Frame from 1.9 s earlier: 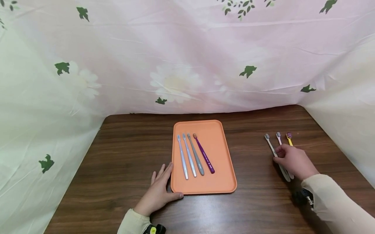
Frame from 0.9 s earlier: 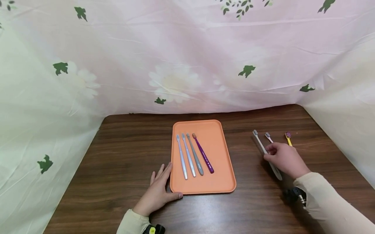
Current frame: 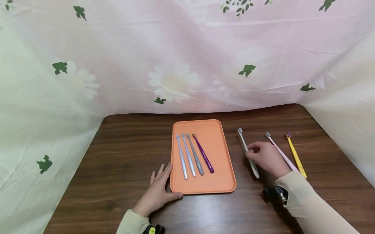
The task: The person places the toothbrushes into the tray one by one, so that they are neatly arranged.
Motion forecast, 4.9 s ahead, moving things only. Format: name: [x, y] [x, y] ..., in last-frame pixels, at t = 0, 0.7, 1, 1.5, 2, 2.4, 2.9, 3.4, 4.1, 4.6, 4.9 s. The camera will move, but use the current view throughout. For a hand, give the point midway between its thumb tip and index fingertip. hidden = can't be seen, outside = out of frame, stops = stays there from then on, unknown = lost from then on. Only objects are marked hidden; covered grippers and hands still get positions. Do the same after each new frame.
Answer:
light gray toothbrush: [248, 153] [232, 151] [224, 150] [216, 150] [211, 151] stops
right hand: [251, 153] [234, 151] [226, 149] [217, 150] [213, 150] [219, 149] [229, 149] [240, 151] [259, 154] [275, 155] [282, 155]

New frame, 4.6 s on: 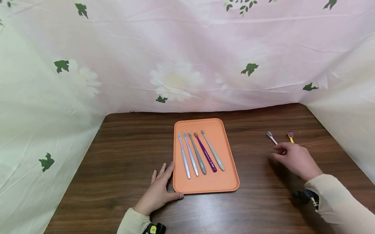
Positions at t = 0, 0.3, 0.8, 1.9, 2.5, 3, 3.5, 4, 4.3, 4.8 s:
pale pink toothbrush: [285, 154] [285, 154] [285, 155] [269, 153] [251, 151] [236, 151] [225, 150] [220, 149] stops
right hand: [277, 154] [284, 155] [287, 156] [271, 153] [252, 151] [237, 151] [226, 149] [224, 147] [226, 148] [232, 150]

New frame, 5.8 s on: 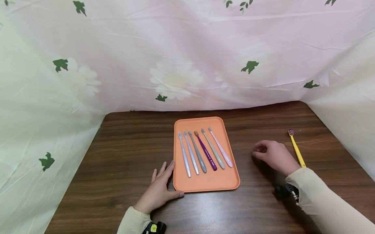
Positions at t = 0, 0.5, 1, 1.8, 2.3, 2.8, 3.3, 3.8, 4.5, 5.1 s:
yellow toothbrush: [298, 153] [298, 153] [298, 153] [297, 153] [283, 151] [267, 150] [253, 148] [238, 146] [228, 144] [227, 145]
right hand: [258, 153] [274, 154] [294, 150] [302, 154] [288, 153] [270, 152] [255, 150] [240, 149] [229, 148] [228, 149]

